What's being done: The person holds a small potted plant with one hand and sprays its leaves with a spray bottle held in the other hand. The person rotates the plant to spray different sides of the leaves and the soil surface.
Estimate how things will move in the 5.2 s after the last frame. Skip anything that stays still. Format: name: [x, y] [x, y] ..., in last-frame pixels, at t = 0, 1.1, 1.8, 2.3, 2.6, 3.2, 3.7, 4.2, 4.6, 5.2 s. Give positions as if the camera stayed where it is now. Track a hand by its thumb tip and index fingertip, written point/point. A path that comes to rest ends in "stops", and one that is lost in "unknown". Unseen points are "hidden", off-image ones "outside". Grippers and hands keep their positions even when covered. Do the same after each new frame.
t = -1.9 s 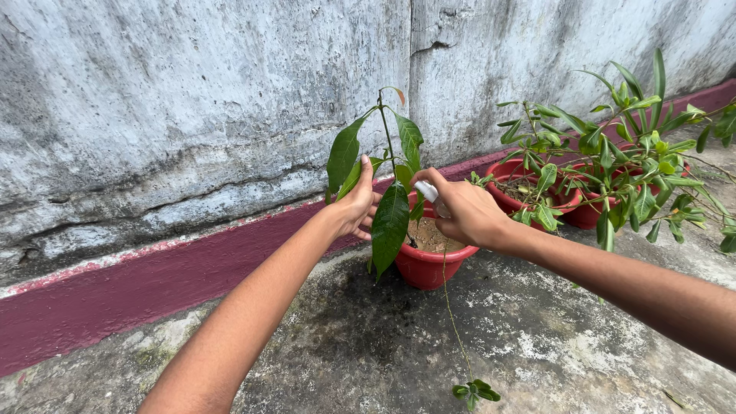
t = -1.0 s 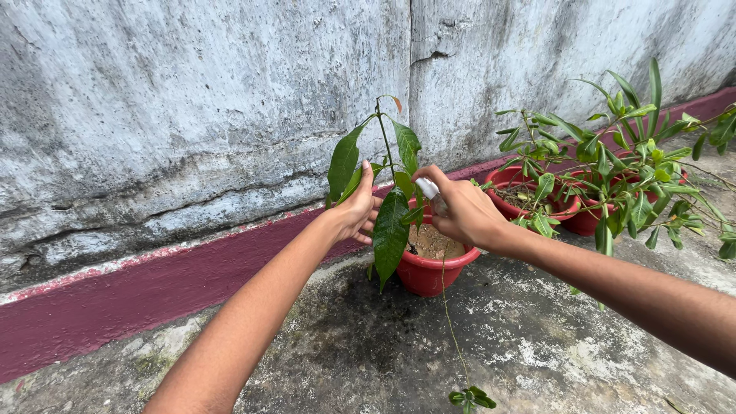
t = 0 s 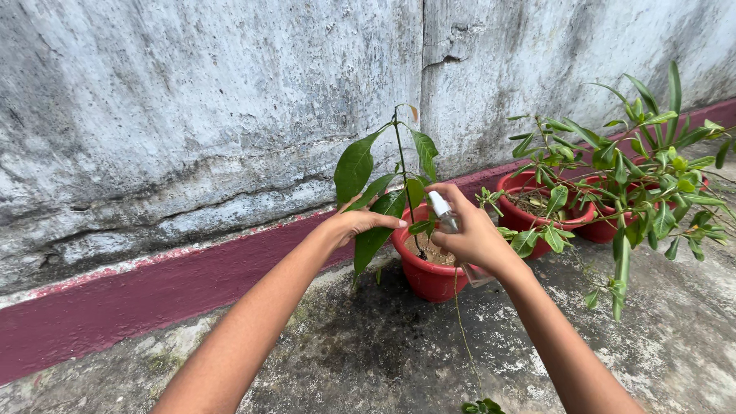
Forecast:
small clear spray bottle with white nozzle: [459, 237] [436, 253] [432, 250] [437, 242] [435, 237] [433, 231] [429, 233] [428, 226] [423, 224] [429, 224]
left hand: [405, 227]/[378, 199] [396, 211]/[398, 205] [378, 203]/[397, 210] [378, 204]/[396, 215] [380, 193]/[395, 210] [378, 194]/[397, 218] [380, 196]/[393, 211] [375, 201]/[367, 204] [378, 200]/[372, 207] [381, 202]/[374, 208]
right hand: [438, 238]/[431, 191] [418, 246]/[434, 200] [416, 244]/[420, 200] [424, 235]/[434, 193] [424, 235]/[431, 192] [435, 229]/[430, 190] [423, 235]/[425, 192] [424, 224]/[426, 189] stops

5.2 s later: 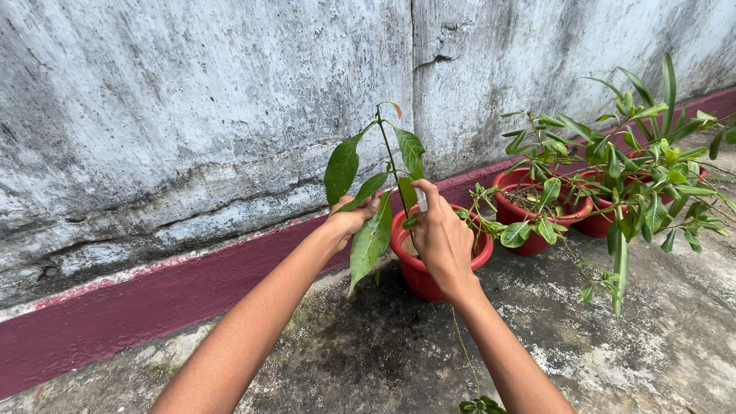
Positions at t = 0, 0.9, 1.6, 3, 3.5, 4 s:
small clear spray bottle with white nozzle: [425, 222] [423, 244] [424, 250] [432, 278] [433, 282] [430, 288]
left hand: [379, 201]/[373, 207] [389, 207]/[375, 208] [390, 205]/[380, 211] stops
right hand: [424, 219]/[422, 182] [417, 247]/[413, 207] [422, 260]/[412, 213] [426, 288]/[420, 245] [428, 290]/[423, 249] [427, 297]/[418, 257]

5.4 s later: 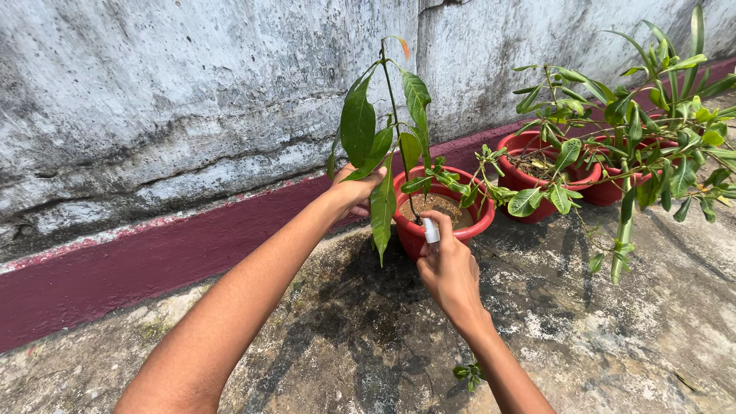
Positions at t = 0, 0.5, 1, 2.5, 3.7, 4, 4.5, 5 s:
left hand: [384, 168]/[382, 178] [387, 166]/[387, 183] [387, 170]/[381, 178] [386, 170]/[381, 177] [390, 173]/[389, 183] [405, 187]/[393, 189] [403, 174]/[390, 178] [397, 167]/[387, 175]
right hand: [426, 258]/[428, 214] [430, 249]/[434, 205] [433, 244]/[441, 201] [423, 253]/[430, 213] [421, 250]/[425, 198] [425, 244]/[428, 192] [419, 251]/[420, 211] [428, 244]/[432, 203]

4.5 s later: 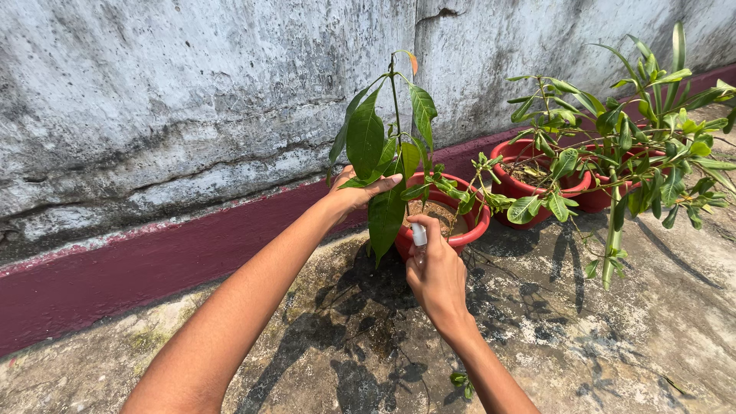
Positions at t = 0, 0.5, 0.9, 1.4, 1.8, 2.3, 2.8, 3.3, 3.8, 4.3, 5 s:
small clear spray bottle with white nozzle: [422, 252] [431, 248] [431, 249] [433, 247] [447, 227] [502, 140] [574, 106] [589, 107] [573, 112] [543, 109] [530, 106]
left hand: [399, 181]/[386, 185] [393, 175]/[382, 182] [393, 174]/[382, 185] [394, 180]/[381, 188] [391, 200]/[385, 191] [367, 208]/[366, 198] [384, 184]/[377, 188] [404, 184]/[394, 178] [413, 176]/[404, 163] [405, 168]/[400, 151] [400, 176]/[394, 163]
right hand: [415, 258]/[417, 218] [425, 251]/[428, 211] [422, 254]/[429, 213] [423, 257]/[426, 212] [429, 227]/[441, 180] [477, 132]/[501, 69] [548, 110]/[541, 49] [564, 117]/[551, 54] [547, 120]/[540, 62] [520, 117]/[510, 60] [517, 115]/[485, 70]

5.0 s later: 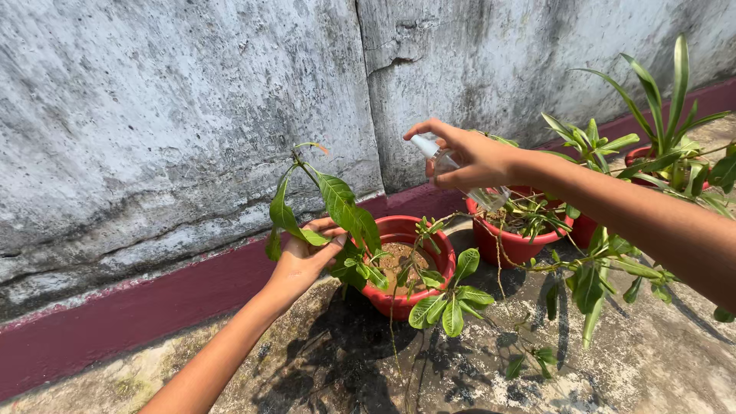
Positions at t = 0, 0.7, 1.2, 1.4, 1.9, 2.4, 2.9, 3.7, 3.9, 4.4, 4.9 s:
small clear spray bottle with white nozzle: [458, 173] [455, 175] [461, 173] [465, 178] [459, 181] [465, 156] [451, 149] [419, 173] [425, 177] [430, 173] [410, 162]
left hand: [339, 243]/[337, 226] [319, 251]/[316, 242] [331, 281]/[313, 271] [323, 283]/[310, 277] [369, 263]/[360, 254] [399, 176]/[389, 164] [373, 182]/[362, 166] [346, 232]/[334, 211] [340, 219]/[333, 210] [340, 210]/[338, 204] [339, 198]/[332, 192]
right hand: [445, 182]/[409, 138] [440, 188]/[404, 148] [448, 185]/[410, 151] [452, 194]/[414, 158] [442, 201]/[408, 158] [448, 164]/[418, 127] [435, 157]/[404, 127] [408, 182]/[377, 156] [414, 187]/[384, 163] [422, 184]/[391, 160] [409, 168]/[380, 142]

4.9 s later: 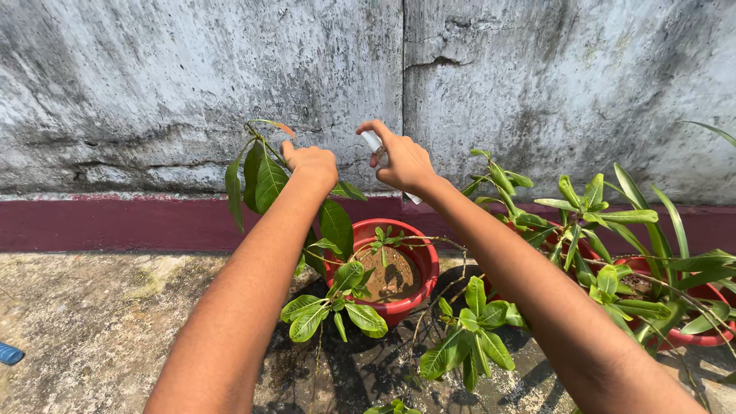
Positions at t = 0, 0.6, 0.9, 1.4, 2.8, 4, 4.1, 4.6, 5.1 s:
small clear spray bottle with white nozzle: [388, 163] [383, 154] [369, 159] [362, 147] [371, 166] [372, 171] stops
left hand: [321, 177]/[322, 169] [324, 172]/[328, 165] [324, 176]/[331, 167] [325, 172]/[330, 167] [314, 186]/[320, 173] [314, 190]/[316, 174] [313, 188]/[316, 175] [317, 190]/[320, 175] [312, 195]/[314, 176]
right hand: [385, 169]/[361, 132] [379, 153]/[353, 125] [372, 166]/[340, 135] [362, 150]/[336, 117] [360, 163]/[339, 132] [368, 174]/[350, 141] [372, 173]/[351, 136] [362, 172]/[344, 137] [365, 172]/[347, 133]

